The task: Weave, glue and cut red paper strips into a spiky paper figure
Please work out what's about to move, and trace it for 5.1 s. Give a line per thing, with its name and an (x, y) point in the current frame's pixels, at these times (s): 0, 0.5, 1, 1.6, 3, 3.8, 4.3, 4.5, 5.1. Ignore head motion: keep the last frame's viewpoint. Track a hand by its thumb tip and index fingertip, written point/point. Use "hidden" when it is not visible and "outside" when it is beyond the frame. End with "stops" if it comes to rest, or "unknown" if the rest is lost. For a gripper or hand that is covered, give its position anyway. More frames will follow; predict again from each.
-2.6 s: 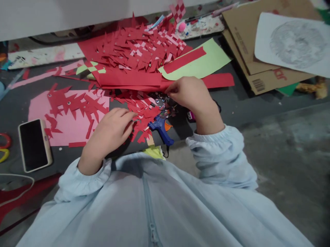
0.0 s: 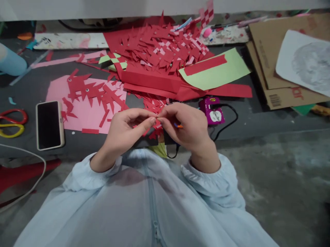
tiny googly eye: (156, 119) (148, 129) (146, 132) (145, 132) (145, 134) (144, 134) (144, 133) (143, 132) (139, 129)
left hand: (159, 118)/(157, 118) (148, 126)/(147, 130) (144, 126)/(147, 133) (142, 127)/(144, 133) (144, 131)/(144, 138) (142, 130)/(141, 139) (141, 130)/(141, 137) (143, 132)/(142, 133) (141, 128)/(137, 132)
right hand: (158, 118)/(157, 120) (149, 132)/(146, 131) (147, 132)/(143, 135) (146, 130)/(144, 134) (146, 133)/(142, 136) (144, 133)/(141, 136) (140, 134)/(145, 140) (141, 133)/(144, 137) (141, 131)/(143, 135)

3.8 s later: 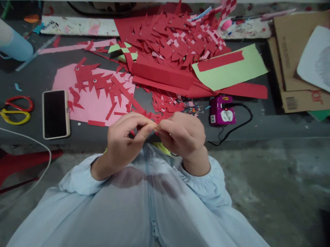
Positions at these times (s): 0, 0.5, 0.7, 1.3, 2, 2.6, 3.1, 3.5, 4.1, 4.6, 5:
tiny googly eye: (156, 128) (156, 127) (155, 126) (149, 123) (128, 124) (124, 129) (135, 130) (139, 134) (152, 134) (143, 122) (150, 118)
left hand: (154, 123)/(152, 132) (153, 123)/(152, 131) (154, 126)/(152, 126) (153, 122)/(146, 126) (131, 123)/(127, 125) (126, 130)/(122, 131) (137, 127)/(133, 131) (143, 133)/(140, 135) (144, 136)/(150, 134) (132, 132)/(140, 127) (136, 128)/(142, 123)
right hand: (157, 126)/(153, 129) (152, 128)/(156, 133) (153, 127)/(155, 131) (151, 125)/(153, 129) (156, 117)/(154, 119) (161, 111)/(164, 116) (138, 131)/(134, 130) (143, 135)/(139, 134) (154, 136)/(151, 136) (144, 122)/(143, 124) (151, 118)/(149, 120)

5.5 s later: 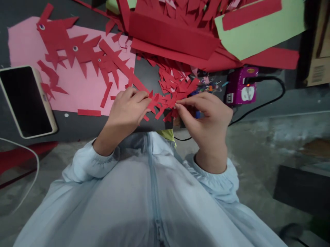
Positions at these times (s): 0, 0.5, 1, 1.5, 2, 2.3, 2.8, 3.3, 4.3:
small red woven paper fish: (154, 102) (149, 90) (132, 106) (123, 110) (121, 113) (120, 112) (120, 112) (120, 112) (122, 116)
tiny googly eye: (176, 104) (182, 106) (141, 123) (125, 129) (134, 115) (122, 119) (112, 118) (112, 119) (116, 126)
left hand: (150, 107)/(150, 102) (147, 81)/(147, 97) (123, 97)/(125, 113) (112, 118)/(110, 118) (110, 120)/(112, 116) (95, 130)/(106, 125) (104, 132)/(110, 121) (106, 131)/(112, 122) (114, 120)/(114, 121)
right hand: (179, 105)/(174, 108) (184, 107)/(180, 109) (141, 124)/(139, 125) (126, 129)/(124, 132) (135, 116)/(135, 117) (123, 119)/(124, 120) (113, 118)/(114, 120) (114, 119)/(113, 121) (118, 129)/(114, 129)

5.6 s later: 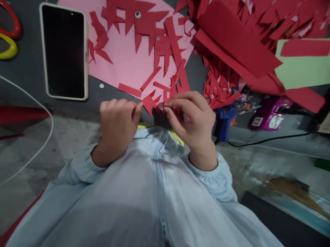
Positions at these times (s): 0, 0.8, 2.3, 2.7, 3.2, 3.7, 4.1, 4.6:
tiny googly eye: (164, 106) (146, 103) (144, 104) (143, 103) (150, 102) hidden hidden hidden
left hand: (144, 105)/(136, 115) (139, 116)/(145, 111) (139, 116)/(147, 114) (138, 117)/(145, 116) (140, 117)/(148, 114) (138, 116)/(146, 114) (135, 114)/(141, 113) (148, 103)/(147, 97)
right hand: (168, 109)/(163, 107) (147, 103)/(146, 103) (149, 102)/(144, 105) (146, 103)/(144, 106) (152, 101)/(147, 103) (152, 107)/(143, 104) (166, 103)/(165, 107) (168, 101)/(167, 106)

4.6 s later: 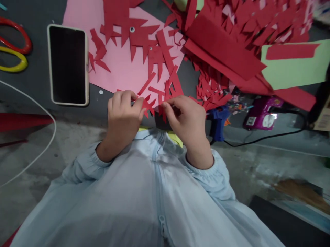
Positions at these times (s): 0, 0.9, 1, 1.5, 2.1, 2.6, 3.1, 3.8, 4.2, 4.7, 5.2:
small red woven paper fish: (147, 106) (159, 100) (158, 100) (159, 104) (156, 108) (161, 101) (158, 104) (161, 102) (162, 101) (165, 103) (165, 99)
left hand: (145, 107)/(143, 101) (151, 112)/(151, 112) (151, 115)/(155, 110) (152, 106)/(150, 114) (150, 109)/(148, 119) (147, 103)/(149, 97) (153, 102)/(148, 107) (162, 98)/(148, 107) (165, 100)/(151, 108) (159, 105)/(157, 92) (158, 99)/(152, 80)
right hand: (163, 104)/(162, 109) (170, 105)/(161, 105) (170, 111)/(160, 112) (168, 120)/(160, 121) (166, 108)/(163, 109) (168, 97)/(166, 106) (167, 99)/(165, 109) (186, 95)/(169, 101) (165, 107)/(166, 112) (166, 107)/(162, 111) (170, 104)/(168, 112)

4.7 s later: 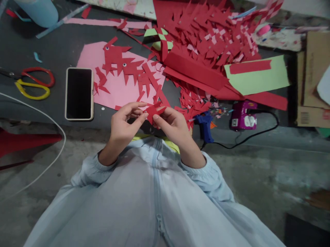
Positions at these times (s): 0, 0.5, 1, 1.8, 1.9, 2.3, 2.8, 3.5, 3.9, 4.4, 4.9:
small red woven paper fish: (153, 113) (152, 110) (151, 108) (155, 117) (155, 117) (158, 113) (156, 114) (158, 115) (159, 117) stops
left hand: (149, 115)/(147, 105) (147, 110)/(142, 98) (153, 111)/(146, 116) (141, 117)/(155, 112) (142, 116)/(156, 109) (152, 116)/(153, 116) (157, 117)/(148, 121) (160, 119)/(149, 123) (156, 113)/(151, 124) (161, 118)/(151, 122) (161, 117)/(153, 122)
right hand: (152, 115)/(153, 119) (154, 112)/(157, 120) (155, 112)/(155, 116) (168, 112)/(161, 120) (159, 119)/(161, 118) (163, 112)/(164, 114) (161, 112)/(161, 115) (166, 108)/(163, 114) (164, 119)/(164, 120) (181, 105)/(171, 108) (164, 115)/(165, 123)

